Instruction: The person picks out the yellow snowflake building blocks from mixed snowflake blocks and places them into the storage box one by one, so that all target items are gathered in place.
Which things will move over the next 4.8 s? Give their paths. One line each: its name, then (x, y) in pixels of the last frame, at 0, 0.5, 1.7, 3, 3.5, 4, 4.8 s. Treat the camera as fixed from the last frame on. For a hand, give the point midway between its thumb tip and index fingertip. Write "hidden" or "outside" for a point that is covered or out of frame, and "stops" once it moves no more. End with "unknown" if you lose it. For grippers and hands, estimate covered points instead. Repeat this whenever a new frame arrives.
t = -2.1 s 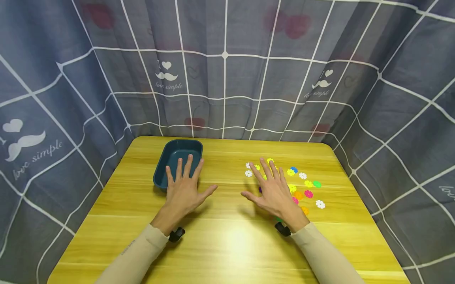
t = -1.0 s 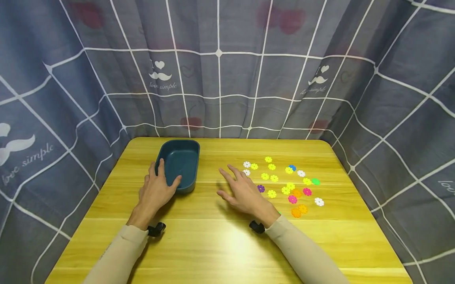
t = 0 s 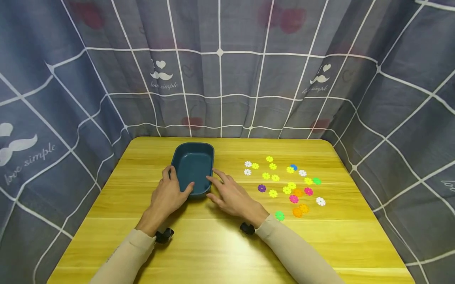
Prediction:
dark teal storage box: (193, 169) (203, 173) (222, 180) stops
left hand: (178, 176) (189, 181) (209, 188) stops
right hand: (204, 187) (215, 192) (237, 201) (280, 177) (289, 170) stops

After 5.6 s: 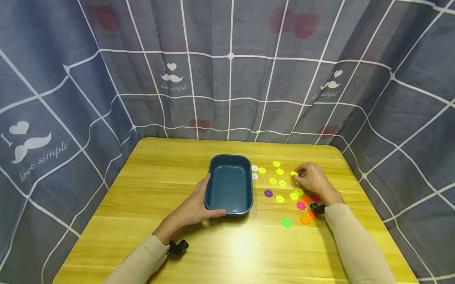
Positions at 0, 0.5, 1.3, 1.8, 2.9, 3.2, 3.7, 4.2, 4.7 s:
yellow snowflake block: (294, 174) (286, 169) (263, 166) (253, 164) (236, 162) (232, 162) (224, 161) (220, 164) (220, 165)
right hand: (294, 175) (285, 172) (262, 168) (250, 167) (233, 164) (229, 163) (221, 162) (217, 165) (216, 165)

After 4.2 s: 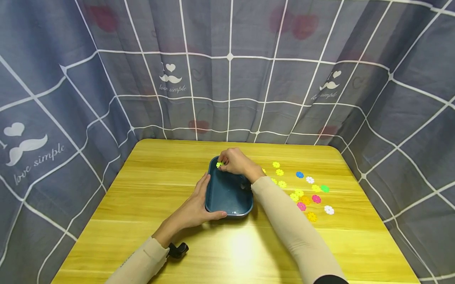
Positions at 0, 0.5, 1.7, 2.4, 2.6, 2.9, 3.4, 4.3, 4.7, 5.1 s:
right hand: (217, 166) (216, 167) (217, 166) (232, 163) (237, 162) (245, 163) (255, 165) (259, 172) stops

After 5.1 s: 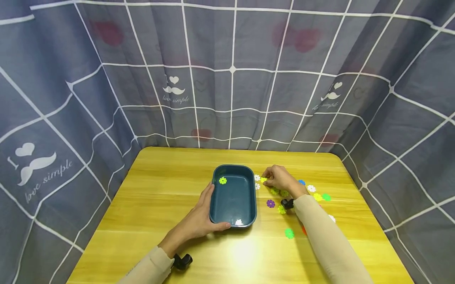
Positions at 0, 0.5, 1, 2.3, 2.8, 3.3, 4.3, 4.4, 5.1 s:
yellow snowflake block: (264, 180) (264, 181) (263, 181) (263, 174) (260, 172) (256, 171) (246, 170) (245, 170) (241, 172)
right hand: (262, 181) (262, 183) (262, 183) (262, 177) (259, 175) (254, 173) (244, 172) (244, 172) (239, 173)

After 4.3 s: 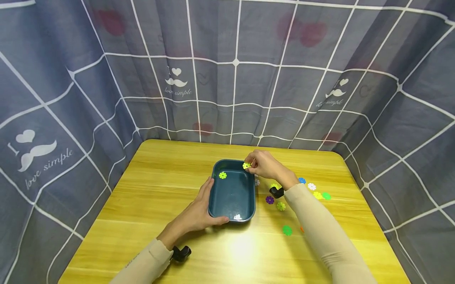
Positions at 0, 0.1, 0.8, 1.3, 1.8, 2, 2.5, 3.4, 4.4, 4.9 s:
yellow snowflake block: (247, 166) (246, 166) (241, 167) (238, 168) (236, 169) (234, 169) (232, 171) (231, 173) (232, 177) (232, 177)
right hand: (244, 167) (244, 168) (240, 169) (236, 170) (233, 171) stops

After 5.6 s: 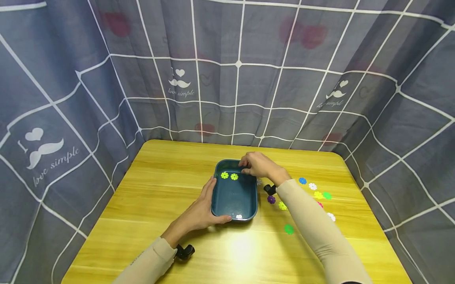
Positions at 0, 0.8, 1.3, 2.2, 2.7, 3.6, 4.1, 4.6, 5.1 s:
right hand: (239, 170) (250, 166) (263, 167) (276, 171) (278, 172) (276, 173) stops

